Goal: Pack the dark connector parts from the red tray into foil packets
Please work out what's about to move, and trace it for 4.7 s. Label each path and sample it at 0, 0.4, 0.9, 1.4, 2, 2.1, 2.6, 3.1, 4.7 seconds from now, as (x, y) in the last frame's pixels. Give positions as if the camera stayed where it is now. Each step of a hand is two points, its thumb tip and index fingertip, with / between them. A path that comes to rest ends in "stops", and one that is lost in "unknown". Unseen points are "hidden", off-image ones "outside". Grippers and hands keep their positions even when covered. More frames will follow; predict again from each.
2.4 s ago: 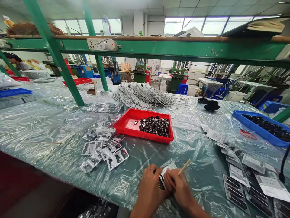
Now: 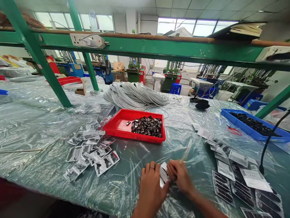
thin wooden stick: (185, 155) (180, 155) (181, 128) stops
silver foil packet: (164, 174) (154, 165) (141, 127) (139, 134) (134, 126) (138, 127) (140, 128) (140, 132) (140, 126)
left hand: (167, 180)/(162, 167) (159, 167)/(154, 158) (142, 122)/(142, 124) (141, 125)/(141, 129) (132, 121)/(133, 122) (134, 122)/(135, 121) (136, 124)/(139, 126) (139, 125)/(140, 130) (141, 126)/(141, 132)
right hand: (169, 159)/(176, 174) (177, 154)/(178, 152) (142, 126)/(140, 124) (141, 128)/(141, 129) (148, 120)/(149, 118) (145, 121)/(145, 121) (142, 121)/(139, 127) (138, 127)/(142, 129) (141, 126)/(143, 129)

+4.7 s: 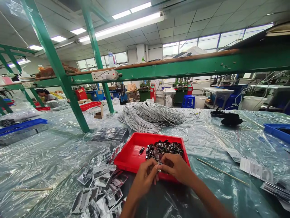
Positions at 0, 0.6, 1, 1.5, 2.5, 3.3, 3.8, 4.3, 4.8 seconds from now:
thin wooden stick: (221, 171) (211, 164) (220, 182) outside outside outside outside outside outside
silver foil packet: (157, 160) (122, 148) (122, 150) stops
silver foil packet: (251, 168) (251, 168) (250, 165) outside outside outside outside outside outside
left hand: (159, 164)/(160, 171) (112, 154)/(116, 147) (125, 150)/(130, 145) outside outside outside outside outside outside
right hand: (159, 163)/(163, 167) (219, 169)/(212, 167) (242, 157)/(244, 157) outside outside (203, 205)/outside outside (214, 211)/outside outside

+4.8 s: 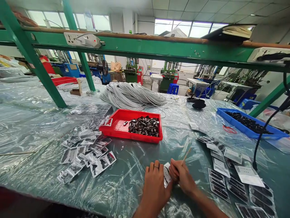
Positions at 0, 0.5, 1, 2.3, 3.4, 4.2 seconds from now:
silver foil packet: (167, 174) (149, 152) (135, 130) (135, 129) (135, 127) (133, 121)
left hand: (170, 180)/(165, 167) (146, 145)/(148, 145) (136, 122)/(137, 126) (135, 125)/(136, 127) (135, 124)/(135, 128) (130, 121)/(131, 123)
right hand: (169, 157)/(176, 173) (159, 151)/(156, 140) (136, 125)/(136, 127) (138, 126)/(136, 126) (133, 126)/(137, 126) (142, 120)/(143, 119)

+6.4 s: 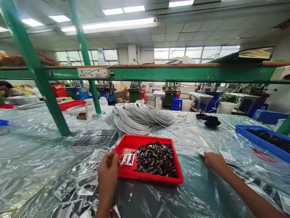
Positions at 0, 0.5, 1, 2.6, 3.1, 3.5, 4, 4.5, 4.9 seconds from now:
thin wooden stick: (205, 157) (222, 183) outside (200, 214) (208, 190) (211, 190) (215, 190) outside (214, 212)
silver foil packet: (228, 157) (228, 157) (228, 157) outside outside outside outside outside outside
left hand: (118, 154)/(118, 153) (132, 162)/(129, 157) (112, 165)/(112, 152) outside outside outside outside outside outside/(177, 211)

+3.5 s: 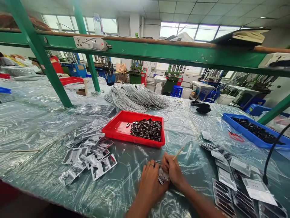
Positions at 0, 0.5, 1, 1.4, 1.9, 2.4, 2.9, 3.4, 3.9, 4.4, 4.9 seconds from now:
thin wooden stick: (181, 149) (184, 149) (189, 164) (180, 162) (176, 156) (171, 150) (167, 144) stops
silver foil packet: (163, 176) (166, 173) (166, 174) (156, 167) (141, 134) (138, 140) (137, 137) (138, 136) (135, 132) (137, 135) (138, 139)
left hand: (166, 182)/(161, 168) (167, 185)/(162, 170) (167, 184)/(163, 170) (159, 178)/(155, 160) (136, 125)/(139, 127) (136, 127)/(138, 131) (134, 126)/(135, 130) (135, 128)/(137, 129) (130, 126)/(131, 125) (134, 127)/(135, 129) (137, 127)/(137, 131)

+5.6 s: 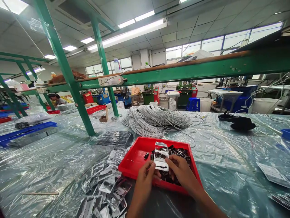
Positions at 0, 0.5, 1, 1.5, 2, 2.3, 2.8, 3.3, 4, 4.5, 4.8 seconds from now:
thin wooden stick: (213, 202) (213, 202) (213, 202) (213, 202) (213, 202) (213, 202) outside (271, 203) outside outside outside
silver foil packet: (161, 157) (159, 161) (148, 157) hidden hidden hidden hidden hidden hidden hidden hidden
left hand: (156, 163)/(159, 167) (156, 164)/(156, 171) (145, 159)/(144, 168) (128, 156)/(127, 157) (147, 159)/(146, 159) (148, 159)/(148, 159) (151, 161)/(150, 160) (159, 166)/(156, 163) outside outside outside
right hand: (164, 157)/(166, 165) (162, 163)/(164, 163) (165, 161)/(161, 161) (223, 196)/(227, 206) (244, 208)/(235, 210) (243, 208)/(231, 213) outside (269, 202)/(267, 204) outside outside outside

